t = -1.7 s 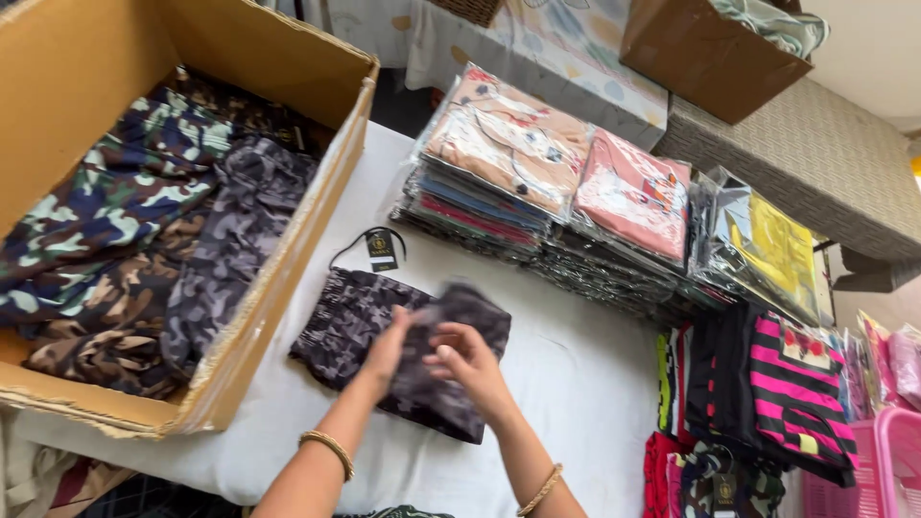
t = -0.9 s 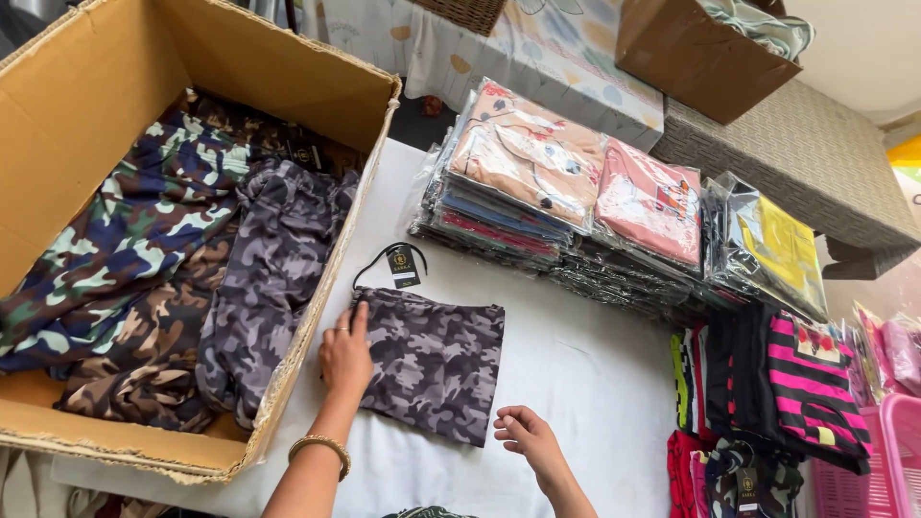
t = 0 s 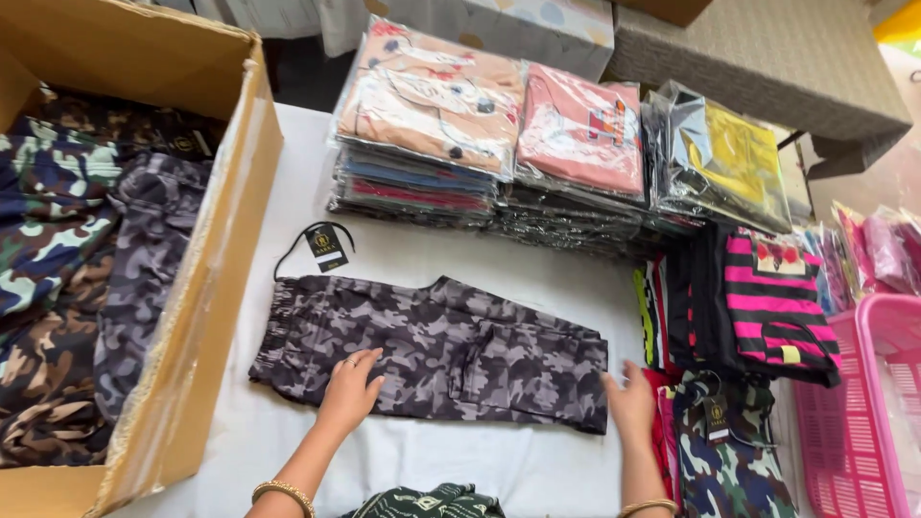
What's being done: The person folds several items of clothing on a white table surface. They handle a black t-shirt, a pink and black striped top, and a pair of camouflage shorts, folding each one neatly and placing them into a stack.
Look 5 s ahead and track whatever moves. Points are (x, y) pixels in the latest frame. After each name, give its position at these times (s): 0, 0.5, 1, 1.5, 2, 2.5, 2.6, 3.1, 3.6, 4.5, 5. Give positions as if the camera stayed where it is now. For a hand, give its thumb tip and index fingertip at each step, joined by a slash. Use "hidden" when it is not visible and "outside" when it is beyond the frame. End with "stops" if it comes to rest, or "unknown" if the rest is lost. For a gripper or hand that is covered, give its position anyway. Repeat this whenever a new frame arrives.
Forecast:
grey camouflage pants: (429, 353) (424, 357) (417, 358) (421, 357) (420, 355) (385, 359) (364, 362) (361, 346) (364, 345) (464, 324) (463, 336)
left hand: (381, 381)/(379, 350) (473, 379)/(475, 353) (418, 380)/(408, 331) (399, 350)/(385, 348) (435, 387)/(433, 348) (372, 337)/(380, 325) (312, 317)/(339, 312) (307, 332)/(307, 299) (343, 330)/(341, 303) (441, 442)/(465, 404) (441, 417)/(460, 390)
right hand: (605, 377)/(625, 362) (480, 407)/(476, 387) (571, 388)/(571, 379) (555, 380)/(551, 373) (544, 376)/(563, 356) (477, 340)/(486, 316) (404, 337)/(409, 312) (451, 374)/(444, 371) (479, 379)/(471, 375) (547, 384)/(538, 380) (530, 329)/(567, 300)

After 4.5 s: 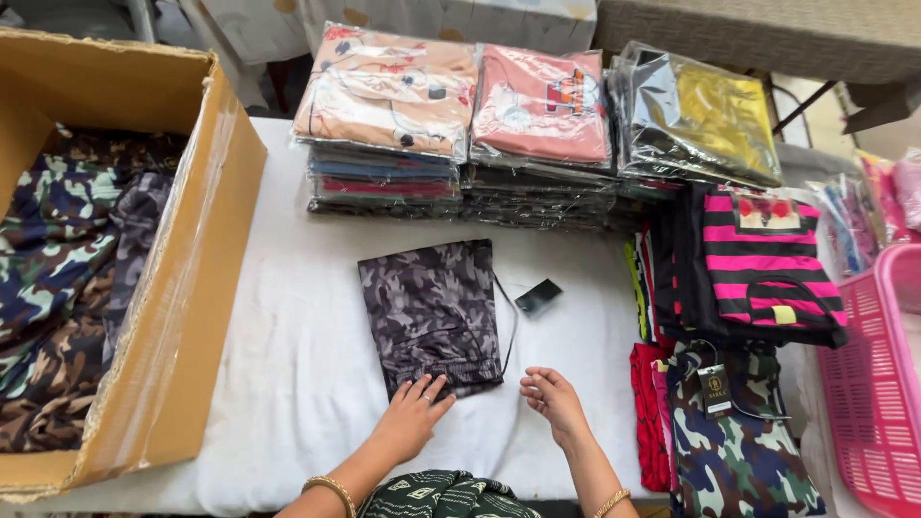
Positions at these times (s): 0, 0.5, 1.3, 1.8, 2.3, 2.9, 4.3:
grey camouflage pants: (432, 317) (437, 326) (434, 331) (485, 351) (737, 453) (729, 429) (689, 416)
left hand: (427, 435)/(450, 397) (426, 411)/(445, 384) (391, 371)/(372, 360) (430, 366)/(421, 357) (682, 467)/(675, 434) (691, 472)/(669, 437) (168, 367)/(131, 310)
right hand: (536, 375)/(528, 372) (521, 322)/(557, 290) (486, 334)/(500, 324) (504, 361)/(507, 339) (778, 475)/(778, 448) (784, 464)/(792, 444) (528, 389)/(535, 366)

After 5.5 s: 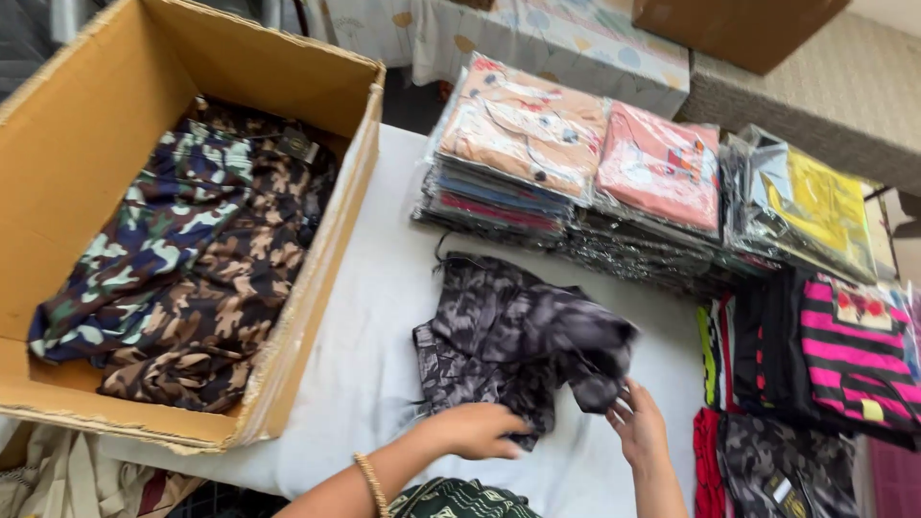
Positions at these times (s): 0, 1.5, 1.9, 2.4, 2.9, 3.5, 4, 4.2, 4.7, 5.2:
grey camouflage pants: (535, 319) (542, 318) (537, 332) (549, 375) (560, 392) (537, 394) (570, 391) (554, 371) (564, 364) (546, 390)
grey camouflage pants: (475, 386) (220, 232) (219, 273) stops
left hand: (513, 458)/(526, 430) (165, 291)/(110, 227) (455, 386)/(467, 333) (535, 405)/(538, 364) (480, 368)/(504, 336) (440, 362)/(455, 353) (488, 347)/(473, 338) (499, 315)/(494, 295) (520, 329)/(540, 318) (488, 359)/(503, 348)
right hand: (637, 383)/(624, 371) (502, 367)/(499, 353) (516, 389)/(511, 373) (560, 421)/(568, 403) (662, 337)/(667, 328) (659, 372)/(635, 347) (687, 382)/(694, 370) (644, 337)/(663, 321) (617, 329)/(623, 311) (602, 338)/(613, 326)

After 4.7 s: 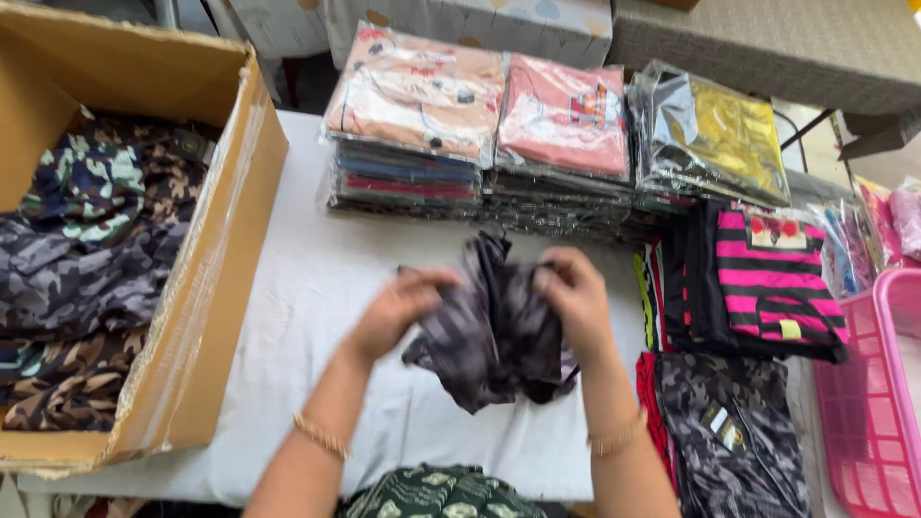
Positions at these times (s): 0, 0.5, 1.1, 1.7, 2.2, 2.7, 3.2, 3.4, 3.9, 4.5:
grey camouflage pants: (489, 324) (483, 352) (455, 326) (396, 272) (350, 232) (479, 268) (430, 306) (426, 291) (433, 301) (475, 254)
left hand: (434, 295)/(452, 281) (423, 331)/(438, 317) (377, 279)/(382, 247) (286, 194)/(291, 154) (258, 228)/(253, 159) (238, 207)/(238, 164) (257, 311)/(269, 292) (248, 299)/(260, 283) (249, 302)/(258, 289) (252, 228)/(257, 211)
right hand: (538, 281)/(543, 262) (529, 292)/(540, 279) (491, 380)/(480, 352) (515, 351)/(514, 344) (482, 288)/(487, 288) (677, 284)/(680, 279) (604, 307)/(587, 300) (600, 308)/(591, 304) (563, 355)/(564, 348) (681, 298)/(683, 287)

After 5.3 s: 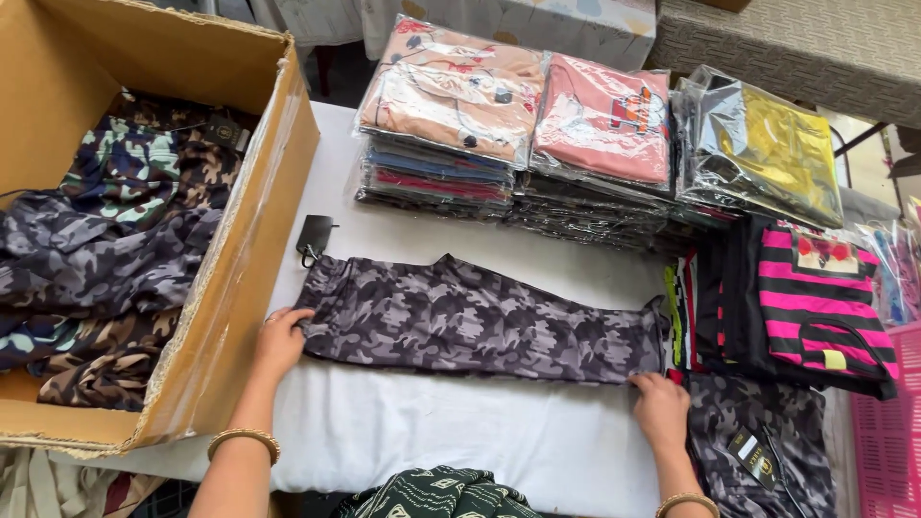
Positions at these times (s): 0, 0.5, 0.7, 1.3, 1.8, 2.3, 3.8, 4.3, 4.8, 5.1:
grey camouflage pants: (475, 322) (464, 328) (472, 329) (473, 328) (472, 327) (458, 327) (425, 322) stops
left hand: (294, 327)/(311, 314) (334, 271)/(337, 248) (323, 279)/(328, 264) (317, 261)/(314, 264) (294, 255)/(295, 253) (380, 323)/(368, 291) (406, 312)/(414, 311) (459, 349)/(445, 338) (442, 288)/(428, 271) (438, 318)/(425, 294)
right hand: (642, 389)/(631, 377) (463, 358)/(466, 322) (465, 359)/(467, 324) (464, 359)/(467, 326) (464, 359)/(467, 326) (457, 360)/(456, 326) (525, 374)/(529, 346) (561, 361)/(566, 349) (575, 357)/(576, 346) (586, 348)/(586, 341)

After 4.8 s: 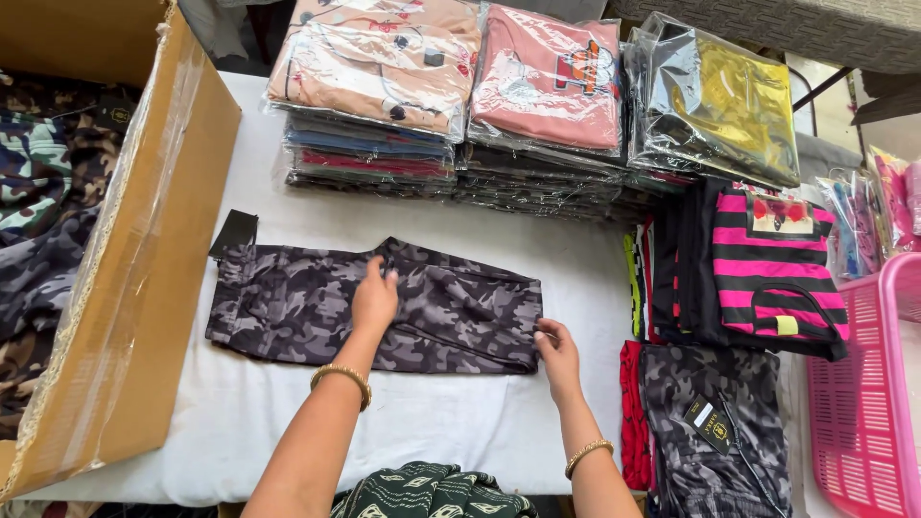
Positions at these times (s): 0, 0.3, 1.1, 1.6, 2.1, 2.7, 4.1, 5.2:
grey camouflage pants: (377, 307) (377, 309) (380, 312) (374, 311) (374, 311) (377, 305) (376, 304) (440, 313)
left hand: (393, 272)/(378, 254) (392, 303)/(377, 279) (397, 318)/(379, 282) (371, 334)/(370, 288) (361, 332)/(367, 291) (365, 332)/(372, 293) (338, 297)/(309, 280) (407, 377)/(409, 340)
right hand: (537, 335)/(539, 324) (548, 325)/(550, 317) (517, 320)/(524, 299) (488, 340)/(494, 311) (487, 315)/(502, 284) (514, 319)/(526, 318) (431, 322)/(433, 300) (506, 323)/(501, 315)

